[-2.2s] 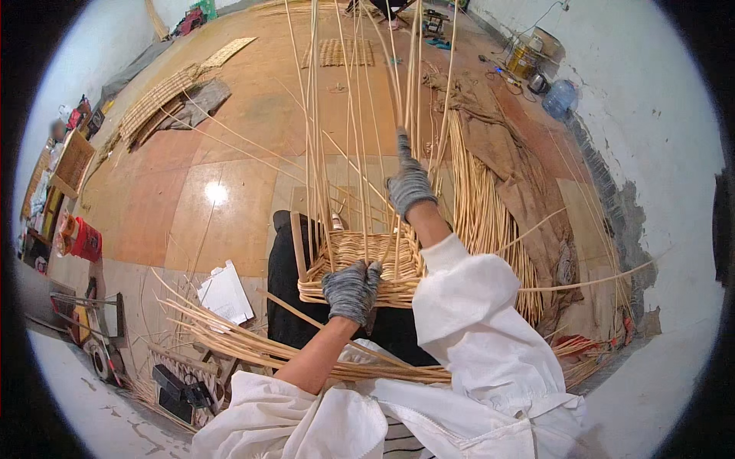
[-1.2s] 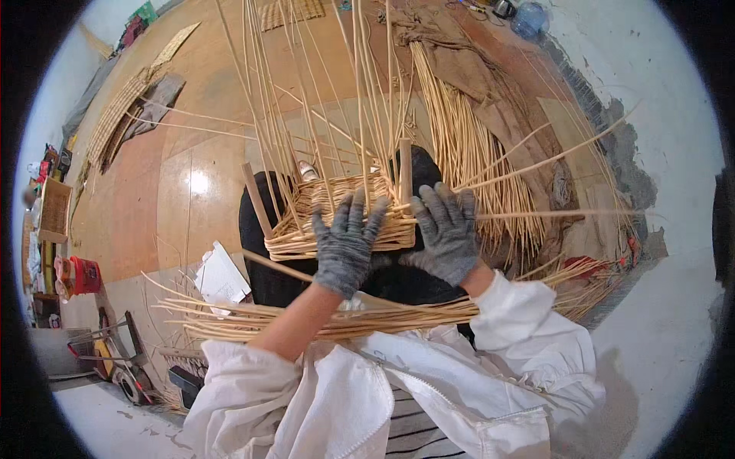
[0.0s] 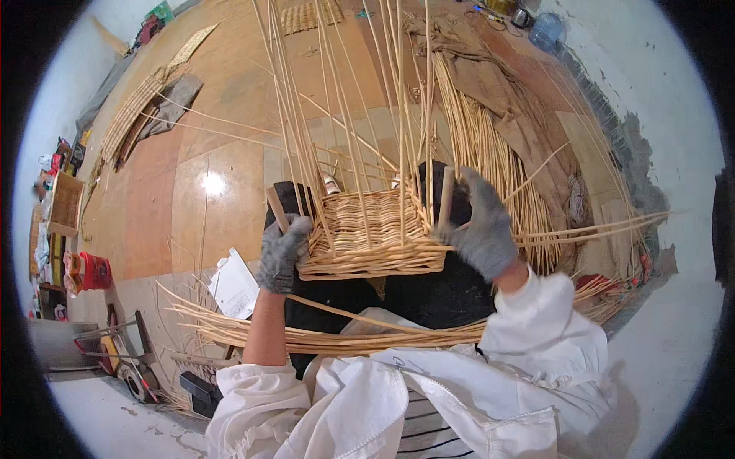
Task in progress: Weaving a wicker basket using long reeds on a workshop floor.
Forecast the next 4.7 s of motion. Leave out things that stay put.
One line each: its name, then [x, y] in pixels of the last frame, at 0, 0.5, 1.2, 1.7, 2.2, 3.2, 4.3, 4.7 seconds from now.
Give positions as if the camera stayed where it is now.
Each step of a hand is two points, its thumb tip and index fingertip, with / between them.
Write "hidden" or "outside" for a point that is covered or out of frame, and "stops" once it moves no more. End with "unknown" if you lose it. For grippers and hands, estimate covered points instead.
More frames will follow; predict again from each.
partly woven wicker basket: [370, 235] [366, 231] [312, 279] [328, 180] [376, 192] [376, 224] [373, 234] [373, 234]
small bundle of reeds: [373, 341] [373, 341] [373, 341] [373, 341] [373, 341] [373, 341] [373, 341] [351, 345]
left hand: [301, 212]/[302, 229] [311, 200]/[297, 208] [280, 210]/[274, 226] [129, 245]/[134, 201] [288, 161]/[298, 179] [338, 248]/[328, 224] [399, 308]/[416, 276] [270, 323]/[283, 308]
right hand: [433, 227]/[462, 175] [425, 276]/[433, 234] [474, 390]/[463, 371] unknown

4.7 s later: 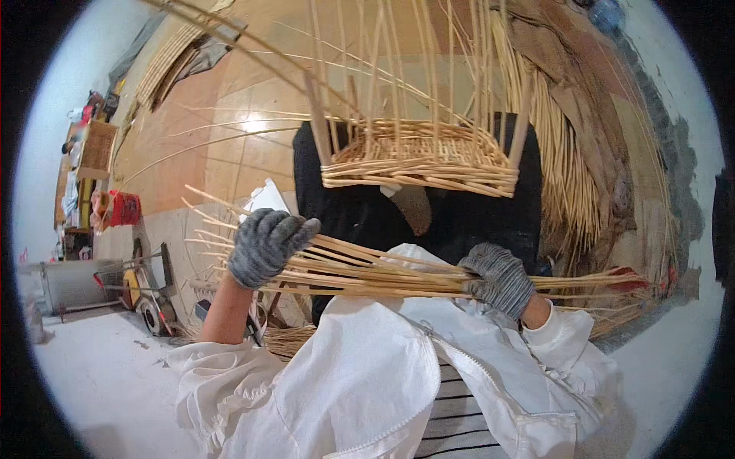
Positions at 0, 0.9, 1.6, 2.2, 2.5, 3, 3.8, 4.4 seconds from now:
small bundle of reeds: [385, 277] [351, 274] [337, 267] [381, 272] [424, 285] stops
long weaving reed: hidden hidden hidden hidden [515, 230] [584, 188] [583, 183] [503, 41]
left hand: [302, 239]/[318, 223] [246, 261]/[213, 259] [282, 265]/[275, 259] [284, 234]/[280, 215] [381, 239]/[390, 225] [415, 198]/[416, 166] [482, 182]/[468, 152] [489, 166]/[471, 168]
right hand: [465, 287]/[465, 264] [420, 288]/[405, 271] [348, 284]/[343, 264] [404, 270]/[396, 249] [474, 262]/[474, 244] [601, 185]/[588, 183] [566, 176]/[558, 179] [516, 56]/[522, 61]

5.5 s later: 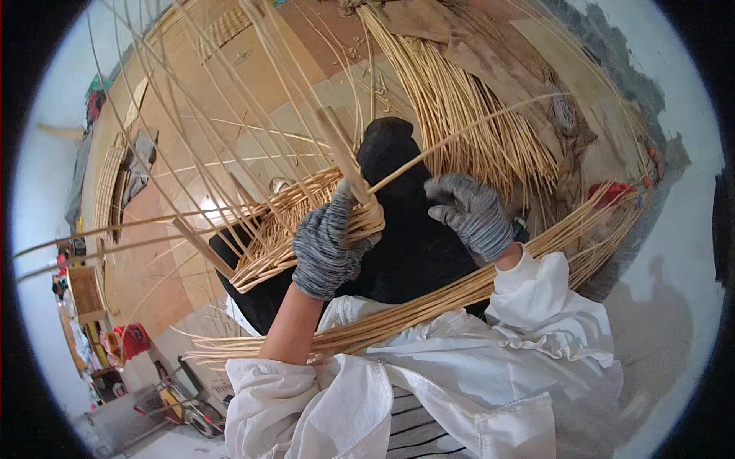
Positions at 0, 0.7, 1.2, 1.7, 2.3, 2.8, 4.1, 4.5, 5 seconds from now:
partly woven wicker basket: [304, 229] [303, 222] [302, 229] [303, 230] [312, 222] [311, 215] [302, 224] stops
small bundle of reeds: [385, 325] [385, 325] [385, 325] [385, 325] [385, 325] [385, 325] [342, 337] [361, 331] [361, 331]
long weaving reed: [459, 135] [478, 232] [549, 218] [238, 278] [379, 22] [198, 124] hidden hidden hidden
long weaving reed: hidden hidden hidden hidden hidden hidden hidden [416, 327] [369, 231]
left hand: [376, 238]/[347, 182] [383, 239]/[368, 189] [526, 235]/[511, 191] [267, 258]/[277, 255] [360, 93]/[356, 86] [318, 251]/[273, 216] [284, 349]/[283, 337] [266, 313]/[266, 304] [307, 357]/[315, 318]
right hand: [424, 218]/[423, 181] [411, 215]/[404, 212] [384, 155]/[378, 141] [356, 192]/[365, 183] [360, 205]/[368, 189] [384, 249]/[372, 187] [387, 326]/[389, 314] [504, 214]/[475, 220] [489, 138]/[485, 130]

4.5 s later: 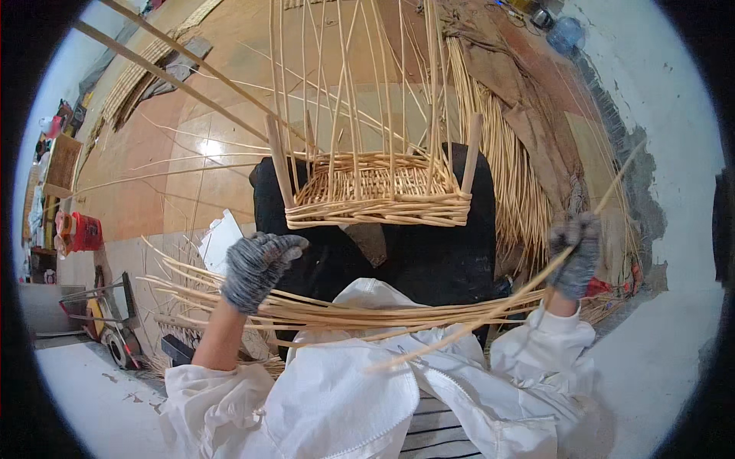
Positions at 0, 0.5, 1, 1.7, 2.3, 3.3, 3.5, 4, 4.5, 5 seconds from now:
small bundle of reeds: [373, 316] [373, 316] [373, 316] [373, 316] [373, 316] [373, 316] [373, 316] [348, 318] [296, 312] [353, 313]
long weaving reed: [528, 287] [520, 199] [522, 190] [530, 189] [410, 56] [553, 202] [530, 193] stops
left hand: [311, 258]/[312, 249] [377, 311]/[399, 274] [357, 225]/[357, 183] [393, 197]/[376, 188] [408, 178]/[391, 190] [431, 196]/[391, 195] [420, 216]/[397, 176] [315, 356]/[322, 345] [215, 292]/[215, 279] [244, 265]/[247, 253]
right hand: [572, 238]/[550, 237] [550, 194]/[547, 188] [534, 203]/[528, 197] [497, 194]/[494, 191] [407, 105]/[410, 65] [505, 193]/[498, 195] [510, 223]/[505, 211] [425, 338]/[421, 328] [359, 310]/[358, 287] [388, 320]/[400, 300]

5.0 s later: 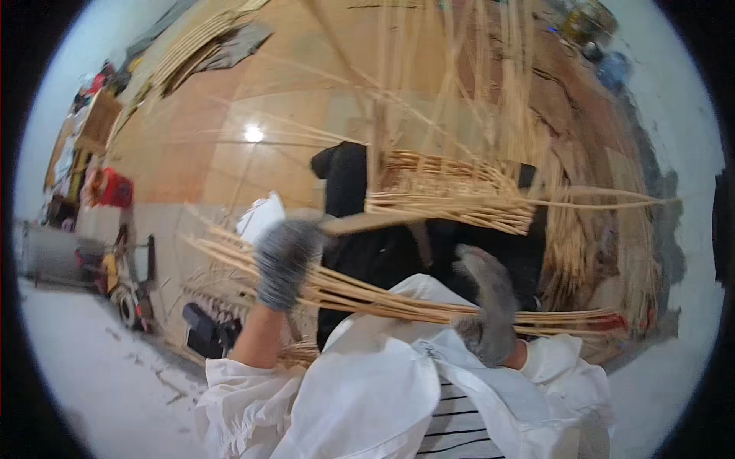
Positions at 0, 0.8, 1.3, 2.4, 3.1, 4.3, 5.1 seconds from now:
long weaving reed: [591, 205] [591, 205] [591, 205] [591, 205] [619, 220] [611, 221] [599, 223]
long weaving reed: [482, 204] [571, 206] [579, 199] [467, 66] hidden hidden hidden
left hand: [314, 240]/[320, 229] [387, 171]/[398, 159] [441, 203]/[427, 182] [458, 183]/[437, 192] [450, 198]/[438, 198] [509, 218]/[495, 208] [479, 227]/[499, 202]
right hand: [460, 309]/[473, 291] [568, 203]/[558, 207] [546, 202]/[536, 204] [467, 102]/[464, 80] [567, 209]/[554, 212] [633, 215]/[626, 198] [507, 246]/[514, 207]

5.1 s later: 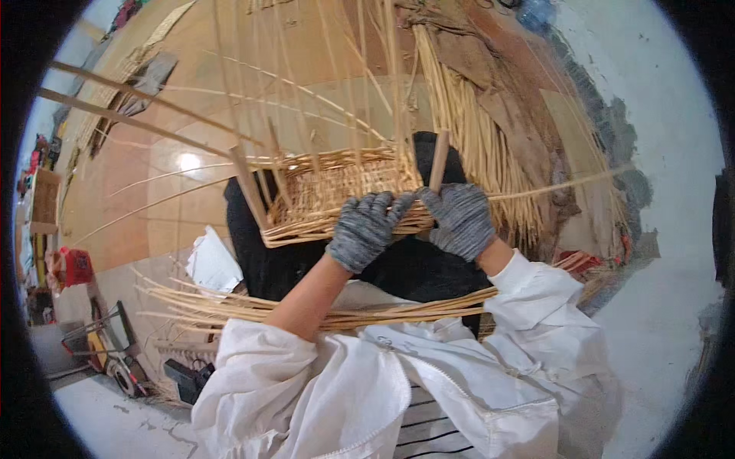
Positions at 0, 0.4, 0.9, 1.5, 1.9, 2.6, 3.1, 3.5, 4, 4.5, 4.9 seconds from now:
partly woven wicker basket: [345, 197] [352, 195] [351, 196] [345, 196] [341, 198] [345, 201] [344, 200] [348, 197] [345, 199] [348, 196] [372, 196]
long weaving reed: hidden hidden [312, 90] [469, 175] [482, 162] [489, 151] [495, 151] [504, 161] stops
long weaving reed: [528, 192] [523, 186] [523, 186] [523, 186] [523, 186] [523, 186] [523, 186] [546, 183] [562, 216] stops
left hand: [393, 223]/[408, 191] [275, 188]/[282, 188] [277, 186]/[272, 185] [271, 196]/[273, 195] [326, 218]/[321, 219] [330, 198]/[314, 204] [380, 195]/[366, 193] [387, 193]/[369, 188] [393, 138]/[346, 116] [401, 207]/[411, 182] [333, 228]/[336, 187]
right hand: [429, 235]/[426, 191] [344, 247]/[331, 203] [308, 218]/[310, 185] [414, 191]/[403, 195] [414, 177]/[402, 180] [444, 181]/[425, 192] [442, 129]/[444, 110] [513, 170]/[500, 158] [508, 205]/[499, 184] [428, 216]/[431, 177] [434, 223]/[423, 182]

